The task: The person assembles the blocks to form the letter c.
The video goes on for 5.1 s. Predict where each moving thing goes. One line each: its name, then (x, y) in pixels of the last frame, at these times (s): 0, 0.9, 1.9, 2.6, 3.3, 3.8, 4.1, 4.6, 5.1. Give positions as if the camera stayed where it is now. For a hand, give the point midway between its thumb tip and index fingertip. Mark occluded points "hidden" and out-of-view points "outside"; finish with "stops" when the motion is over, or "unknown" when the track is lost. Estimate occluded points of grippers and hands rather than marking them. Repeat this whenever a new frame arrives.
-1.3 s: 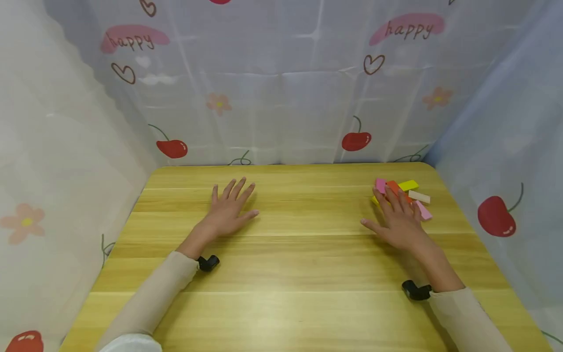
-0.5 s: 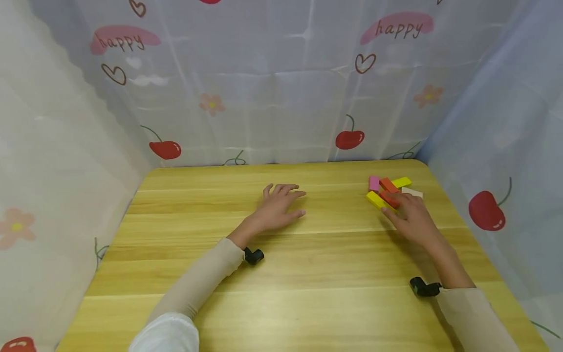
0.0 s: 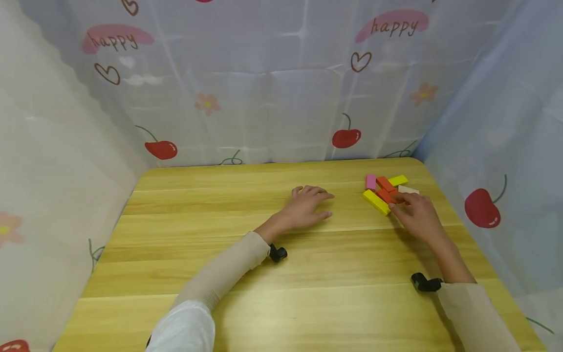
yellow block: (376, 201) (376, 201) (378, 203) (375, 208) (373, 210) (369, 209) (359, 205) (333, 198) (308, 191)
red-orange block: (385, 196) (385, 196) (385, 196) (387, 196) (386, 197) (387, 198) (386, 198) (376, 195) (362, 192)
left hand: (335, 205) (369, 199) (374, 198) (372, 207) (370, 211) (364, 209) (355, 205) (332, 198) (309, 192)
right hand: (394, 202) (397, 201) (394, 200) (394, 203) (394, 202) (394, 202) (393, 200) (384, 198) (371, 196)

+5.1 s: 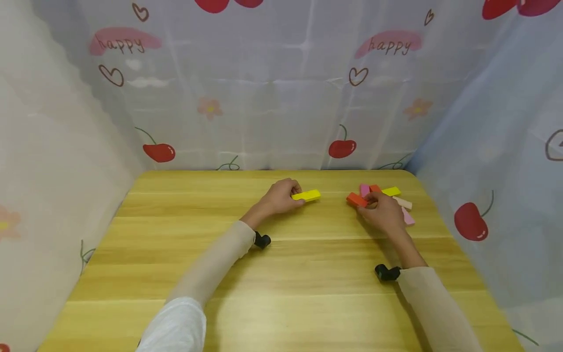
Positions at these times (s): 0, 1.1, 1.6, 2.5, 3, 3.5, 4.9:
yellow block: (306, 197) (263, 200) (248, 204) (228, 213) (227, 215) stops
red-orange block: (357, 200) (323, 198) (313, 198) (295, 197) (287, 198) (281, 198) (262, 198)
left hand: (305, 199) (261, 203) (247, 207) (227, 218) stops
right hand: (365, 204) (330, 200) (320, 201) (302, 199) (293, 199) (287, 198) (268, 197)

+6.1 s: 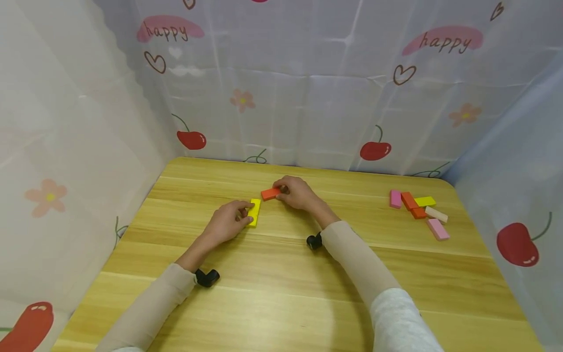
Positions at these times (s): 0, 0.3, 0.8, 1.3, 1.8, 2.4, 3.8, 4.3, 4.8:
right hand: (276, 192) (276, 191) (274, 189) (272, 189) (272, 189) (272, 186) (348, 191) (384, 195) (402, 199)

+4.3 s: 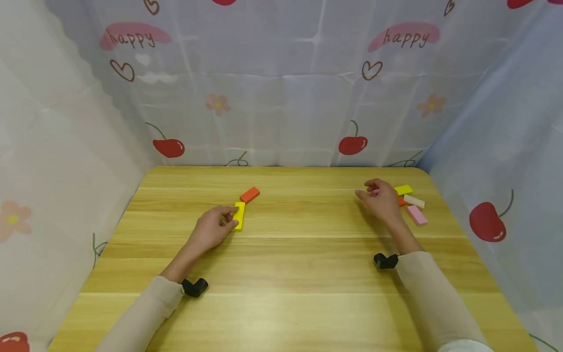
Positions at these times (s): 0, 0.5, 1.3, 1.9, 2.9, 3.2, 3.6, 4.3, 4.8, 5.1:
bright pink block: (376, 192) (376, 189) (373, 188) (373, 189) (361, 190) (356, 190) (352, 189) (341, 189) (333, 188) (327, 189)
right hand: (363, 188) (380, 190) (377, 191) (378, 192) (367, 193) (362, 192) (358, 192) (348, 191) (338, 191) (333, 190)

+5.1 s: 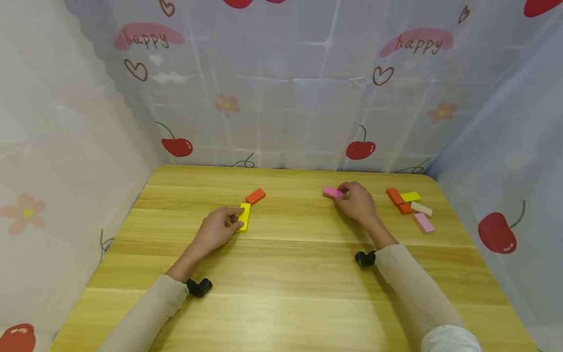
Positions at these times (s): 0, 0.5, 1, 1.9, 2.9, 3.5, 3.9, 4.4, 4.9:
bright pink block: (333, 193) (327, 191) (321, 191) (309, 189) (301, 191) (293, 191) (285, 191) (280, 191) (276, 190)
right hand: (339, 194) (333, 193) (327, 192) (315, 190) (306, 192) (298, 191) (291, 191) (286, 190) (281, 189)

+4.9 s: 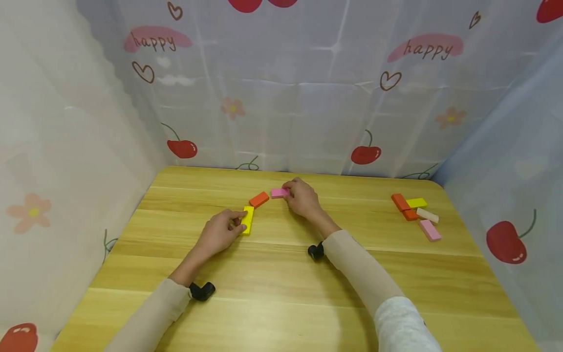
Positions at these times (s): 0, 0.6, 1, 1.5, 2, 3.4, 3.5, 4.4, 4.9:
right hand: (285, 192) (283, 192) (282, 192) (287, 191) (306, 195) (407, 204) stops

